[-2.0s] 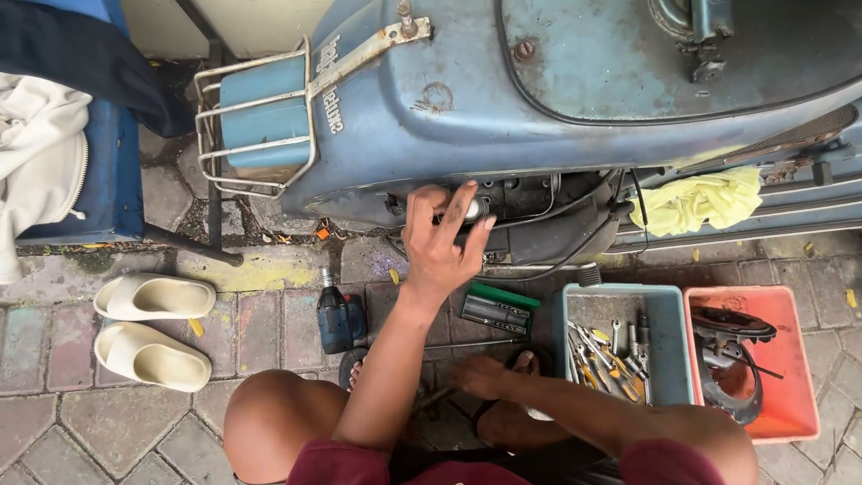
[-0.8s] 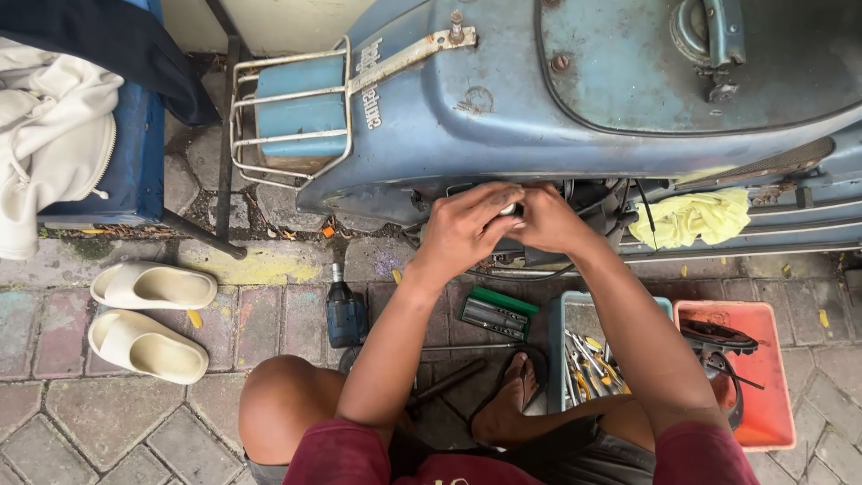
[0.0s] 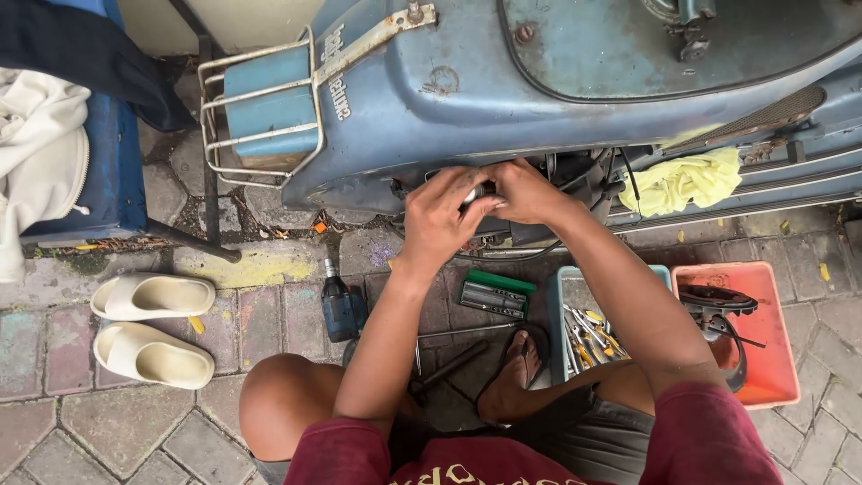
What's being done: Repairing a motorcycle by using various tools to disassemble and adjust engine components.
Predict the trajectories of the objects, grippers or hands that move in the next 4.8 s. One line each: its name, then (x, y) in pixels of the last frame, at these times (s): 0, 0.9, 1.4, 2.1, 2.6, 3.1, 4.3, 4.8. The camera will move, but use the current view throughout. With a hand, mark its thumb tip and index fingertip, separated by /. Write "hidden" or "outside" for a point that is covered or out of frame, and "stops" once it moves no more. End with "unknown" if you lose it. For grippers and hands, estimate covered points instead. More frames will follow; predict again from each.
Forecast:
silver manual impact driver: (473, 195) (473, 192) (471, 193) (456, 208) (428, 229) (376, 229) (345, 268) (349, 267)
left hand: (497, 199)/(490, 175) (472, 195)/(487, 166) (495, 197)/(480, 157) (482, 206)/(449, 184) (450, 221)/(420, 224) (368, 229)/(335, 229) (308, 240)/(322, 244) (311, 239)/(325, 245)
right hand: (482, 204)/(467, 180) (488, 211)/(479, 192) (486, 208)/(472, 182) (501, 181)/(487, 167) (485, 199)/(488, 192) (496, 186)/(492, 173) (749, 311)/(758, 317) (754, 258)/(766, 252)

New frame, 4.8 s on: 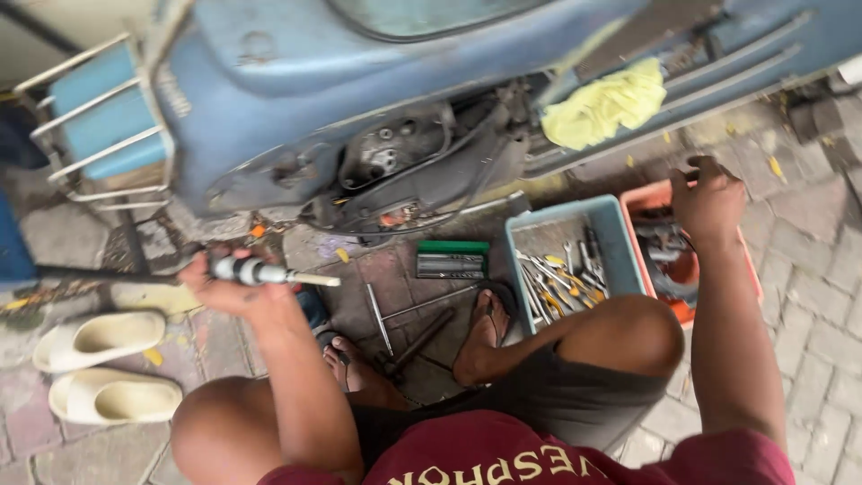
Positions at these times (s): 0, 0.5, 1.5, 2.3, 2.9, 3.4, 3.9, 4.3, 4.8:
silver manual impact driver: (252, 272) (260, 271) (249, 268) (255, 272) (257, 287) (365, 303) (352, 310) (359, 294) (355, 301)
dark metal carburetor housing: (395, 148) (405, 149) (477, 146) (752, 238) (705, 282) (684, 266) stops
left hand: (200, 252)/(216, 255) (203, 257)/(197, 253) (196, 255)/(192, 252) (209, 256)/(220, 260) (216, 264)/(227, 271) (341, 277)/(340, 279) (315, 280)/(323, 287) (326, 265)/(332, 272) (329, 276)/(328, 275)
right hand: (679, 171)/(691, 162) (430, 131)/(466, 114) (518, 153)/(526, 127) (793, 278)/(790, 275) (694, 303)/(708, 317) (589, 233)/(595, 218) (453, 217)/(452, 212) (434, 212)/(435, 208) (455, 218)/(457, 214)

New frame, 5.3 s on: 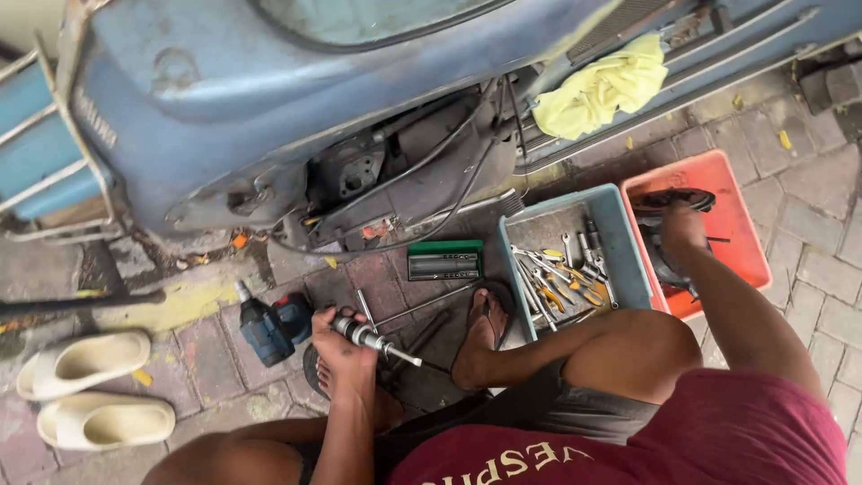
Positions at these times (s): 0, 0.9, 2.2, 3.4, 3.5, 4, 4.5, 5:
silver manual impact driver: (364, 335) (411, 316) (401, 347) (438, 290) (435, 272) (438, 266) hidden hidden
left hand: (336, 309)/(333, 316) (393, 296)/(370, 307) (402, 351)/(404, 339) (429, 309)/(412, 275) (414, 302)/(394, 272) (425, 322)/(417, 301) (438, 365)/(438, 328) (407, 374)/(404, 331)
right hand: (673, 228)/(672, 217) (419, 353)/(419, 311) (436, 258)/(431, 252) (448, 288)/(451, 287) (453, 272)/(456, 271) (466, 270)/(466, 259) (460, 274)/(454, 258) (451, 285)/(448, 257)

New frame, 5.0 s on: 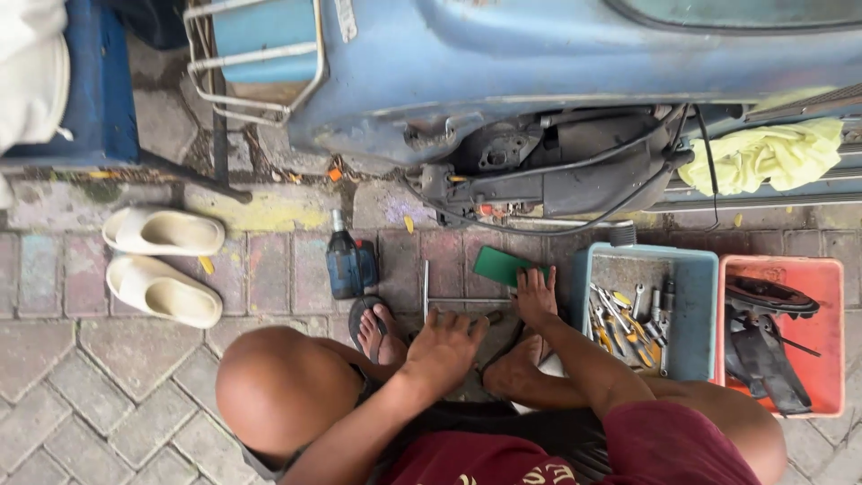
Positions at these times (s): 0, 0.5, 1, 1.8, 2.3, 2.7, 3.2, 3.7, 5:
green tool case: (509, 267) (540, 285) (723, 366) (707, 431) (688, 338) (651, 301) stops
yellow and black screwdriver: hidden hidden hidden hidden hidden hidden hidden (651, 318) (289, 185)
left hand: (473, 363)/(481, 322) (464, 354)/(473, 306) (470, 345)/(476, 302) (462, 347)/(469, 302) (462, 346)/(467, 303) (452, 345)/(451, 303) (467, 317)/(471, 284) (542, 314)/(563, 284) (357, 198)/(340, 184)
right hand: (513, 295)/(521, 268) (567, 304)/(550, 258) (728, 413)/(741, 376) outside (674, 365)/(712, 347) (627, 329)/(638, 318) (644, 349)/(659, 333) (655, 334)/(644, 309) (288, 192)/(229, 152)

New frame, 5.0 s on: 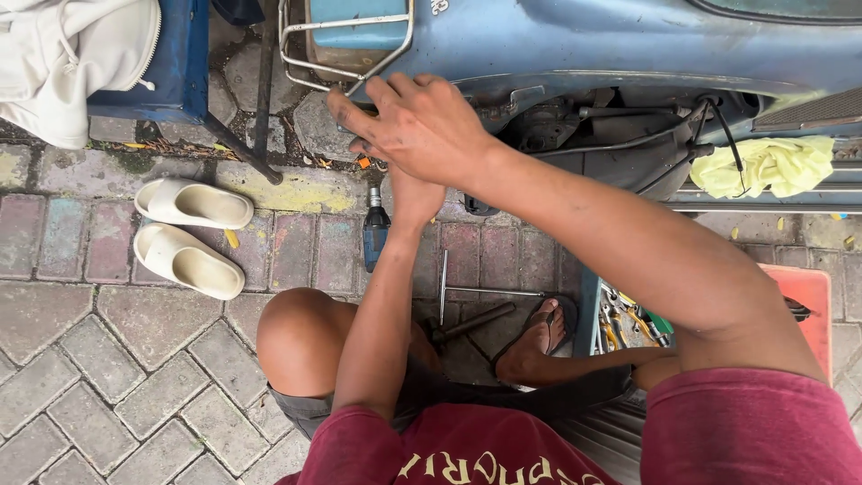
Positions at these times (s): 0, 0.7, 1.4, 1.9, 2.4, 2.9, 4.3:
yellow and black screwdriver: (366, 135) (385, 140) (376, 136) (374, 147) (370, 131) (374, 129) (376, 139)
left hand: (420, 156)/(406, 142) (378, 148)/(359, 123) (340, 112)/(325, 118) (345, 112)/(327, 111) (351, 115)/(316, 101) (350, 127)/(312, 91) (362, 111)/(326, 113)
right hand: (366, 140)/(331, 90) (383, 159)/(392, 122) (365, 146)/(371, 118) (368, 151)/(370, 123) (359, 150)/(367, 115) (369, 143)/(369, 116) (377, 148)/(375, 119)

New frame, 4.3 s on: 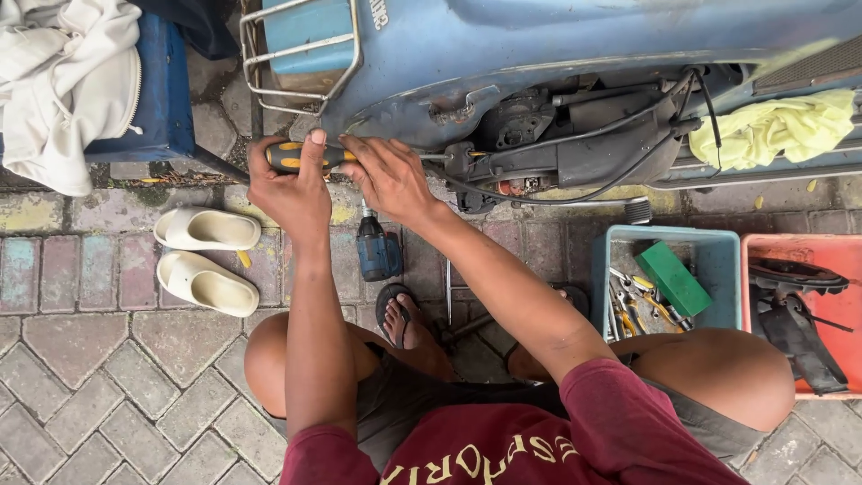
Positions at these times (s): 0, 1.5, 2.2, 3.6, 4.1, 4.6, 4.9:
yellow and black screwdriver: (341, 156) (343, 161) (341, 140) (347, 149) (353, 156) (353, 150) (355, 146)
left hand: (322, 132)/(288, 139) (316, 135)/(287, 128) (323, 143)/(263, 111) (328, 152)/(310, 133) (336, 148)/(313, 140) (337, 133)/(304, 154) (342, 134)/(318, 121)
right hand: (344, 165)/(338, 137) (359, 158)/(351, 146) (457, 188)/(460, 149) (605, 200)/(613, 166) (601, 204)/(613, 167) stops

